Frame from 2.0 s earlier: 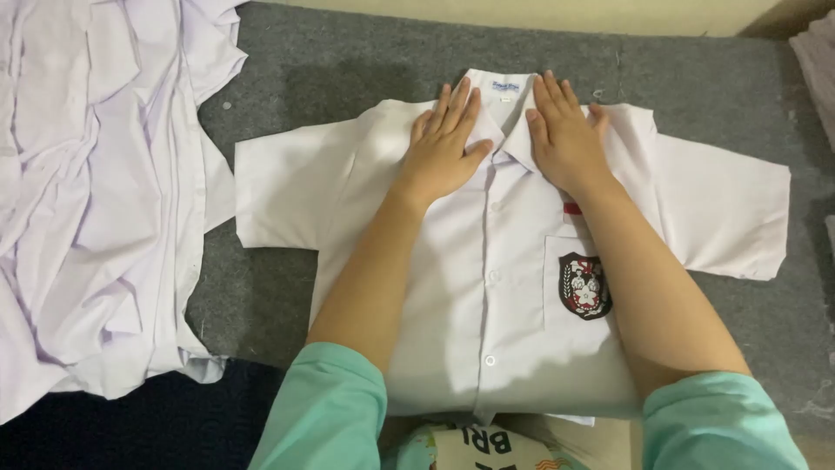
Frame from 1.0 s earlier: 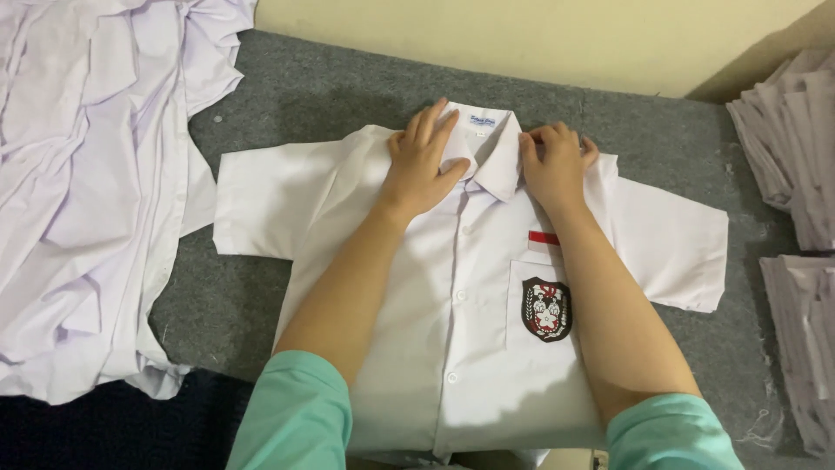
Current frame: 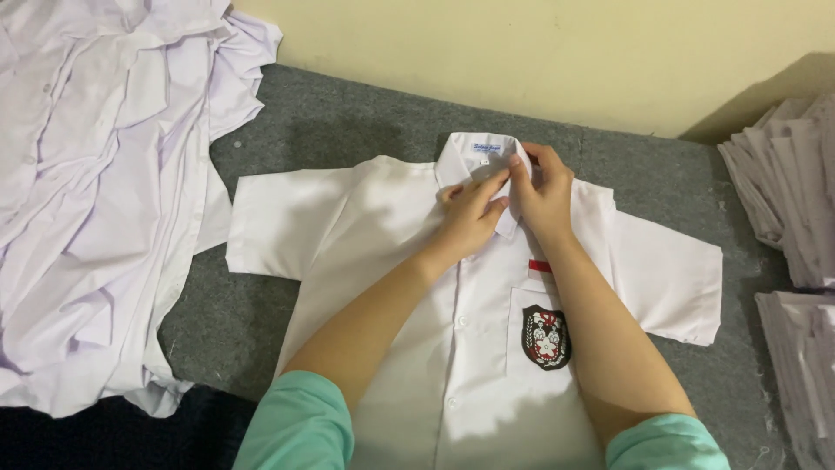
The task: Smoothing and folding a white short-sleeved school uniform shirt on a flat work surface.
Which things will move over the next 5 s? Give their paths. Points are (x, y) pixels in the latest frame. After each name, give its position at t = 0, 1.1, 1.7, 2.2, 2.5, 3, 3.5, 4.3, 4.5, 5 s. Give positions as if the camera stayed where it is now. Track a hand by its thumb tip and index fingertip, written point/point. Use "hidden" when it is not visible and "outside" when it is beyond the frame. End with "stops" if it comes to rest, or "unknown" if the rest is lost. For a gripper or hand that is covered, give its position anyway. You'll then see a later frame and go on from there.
left hand: (508, 199)/(508, 170) (519, 155)/(514, 147) (512, 163)/(516, 138) (514, 155)/(513, 137) (523, 152)/(523, 139) (524, 154)/(529, 141) (449, 137)/(427, 144) (458, 129)/(465, 134) (458, 127)/(460, 137) (448, 142)/(447, 152)
right hand: (514, 155)/(516, 146) (525, 157)/(520, 154) (522, 164)/(522, 154) (525, 160)/(524, 151) (532, 150)/(527, 149) (532, 150)/(528, 150) (534, 147)/(529, 155) (529, 151)/(534, 176) (531, 154)/(527, 158) (415, 243)/(430, 194)

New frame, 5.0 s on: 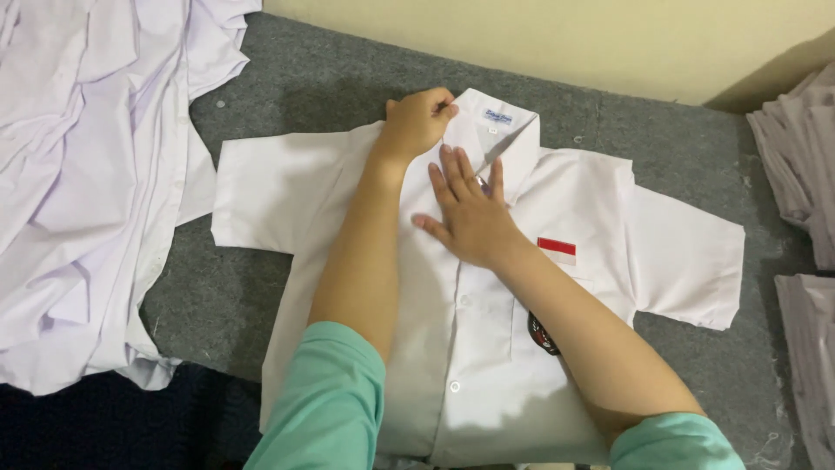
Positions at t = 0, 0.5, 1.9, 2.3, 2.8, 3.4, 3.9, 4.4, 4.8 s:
left hand: (453, 107)/(452, 117) (450, 99)/(445, 107) (453, 90)/(442, 78) (523, 165)/(526, 123) (525, 160)/(523, 125) (468, 109)/(465, 82) (462, 108)/(459, 105) (462, 104)/(460, 100) (536, 181)/(526, 141)
right hand: (416, 218)/(433, 164) (424, 221)/(404, 210) (524, 126)/(537, 134) (536, 130)/(540, 131) (533, 133)/(540, 136) (536, 136)/(535, 119) (530, 135)/(524, 130) (529, 132)/(527, 127) (577, 131)/(578, 129)

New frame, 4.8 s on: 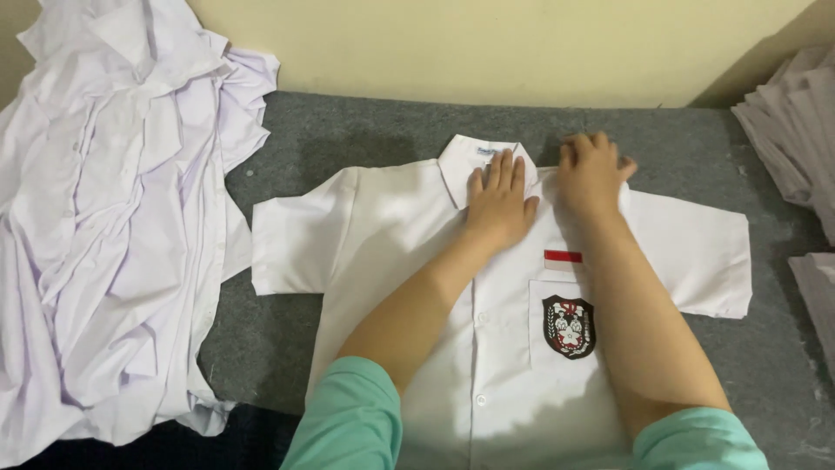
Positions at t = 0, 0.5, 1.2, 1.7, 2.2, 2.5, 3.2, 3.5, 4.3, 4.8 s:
left hand: (534, 198)/(520, 164) (547, 200)/(546, 163) (577, 228)/(580, 193) (585, 249)/(583, 207) (552, 229)/(562, 223) (467, 270)/(469, 237) (274, 224)/(268, 223) (249, 215)/(240, 211) (259, 275)/(258, 268) (242, 237)/(223, 222)
right hand: (567, 148)/(568, 145) (717, 232)/(744, 248) (631, 214)/(644, 198) (700, 251)/(730, 235) (585, 268)/(609, 234) (536, 268)/(550, 232) (544, 269)/(558, 229) (543, 268)/(556, 229) (356, 241)/(364, 209) (362, 242)/(365, 208)

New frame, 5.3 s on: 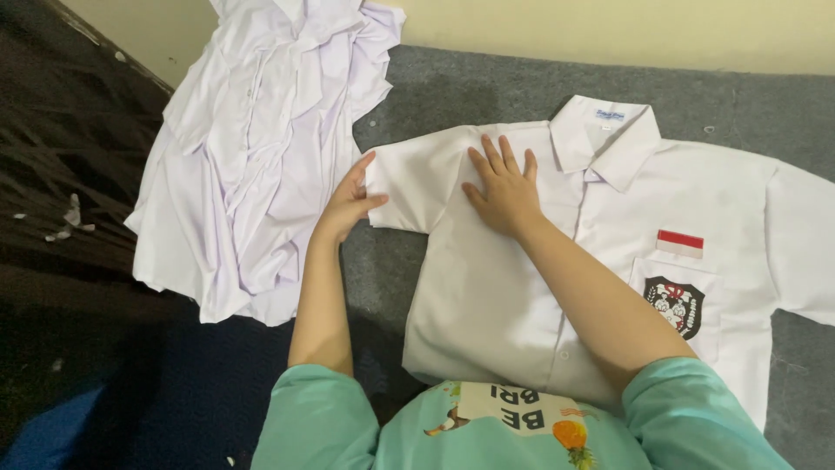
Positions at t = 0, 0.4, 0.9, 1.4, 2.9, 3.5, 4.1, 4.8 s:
left hand: (384, 199)/(369, 154) (397, 184)/(376, 150) (541, 197)/(547, 163) (470, 194)/(456, 158) (485, 161)/(456, 130) (399, 177)/(385, 156) (453, 174)/(444, 147) (478, 180)/(471, 146)
right hand: (466, 185)/(472, 152) (498, 136)/(509, 102) (572, 204)/(582, 169) stops

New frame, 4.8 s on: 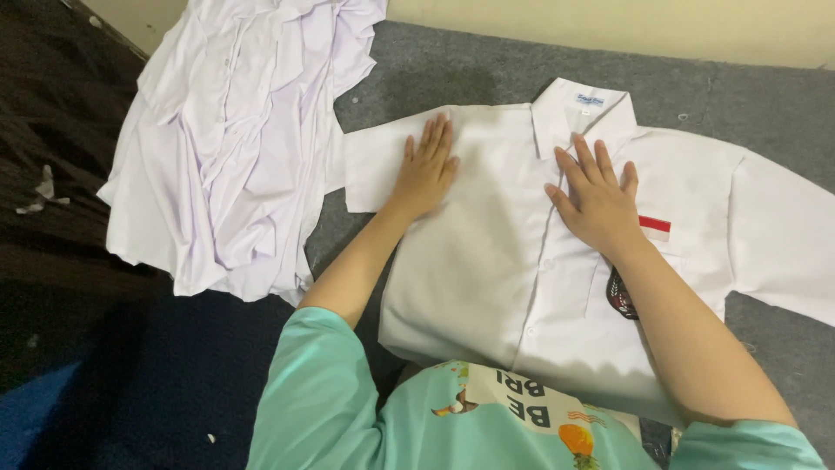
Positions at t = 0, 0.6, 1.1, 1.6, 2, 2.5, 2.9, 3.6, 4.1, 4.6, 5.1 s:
left hand: (456, 159)/(450, 124) (550, 188)/(539, 146) (504, 143)/(485, 113) (533, 217)/(528, 173) (444, 261)/(436, 221) (524, 267)/(519, 223) (422, 268)/(413, 231) (562, 292)/(571, 251) (559, 290)/(565, 249) (558, 289)/(563, 248) (549, 311)/(557, 273)
right hand: (549, 187)/(557, 153) (554, 188)/(557, 152) (551, 189)/(556, 154) (551, 186)/(558, 151) (551, 186)/(560, 152) (554, 185)/(562, 148) (550, 187)/(559, 151) (580, 288)/(604, 253) (660, 296)/(722, 269) (652, 328)/(685, 292) (563, 324)/(603, 284)

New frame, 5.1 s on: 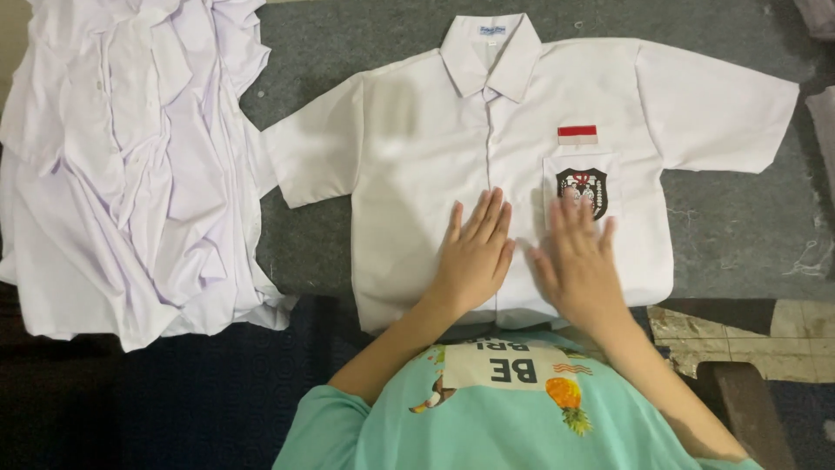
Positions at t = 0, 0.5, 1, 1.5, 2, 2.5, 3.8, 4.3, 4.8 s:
left hand: (511, 244)/(509, 206) (390, 264)/(376, 230) (418, 245)/(402, 209) (516, 256)/(517, 217) (530, 249)/(528, 213) (529, 254)/(522, 212) (426, 221)/(406, 180) (491, 121)/(476, 114) (485, 118)/(479, 94)
right hand: (528, 250)/(552, 201) (614, 239)/(638, 210) (578, 246)/(570, 217) (545, 257)/(546, 257) (553, 250)/(550, 228) (547, 229)/(548, 232) (614, 182)/(614, 173) (502, 142)/(497, 122) (499, 137)/(497, 128)

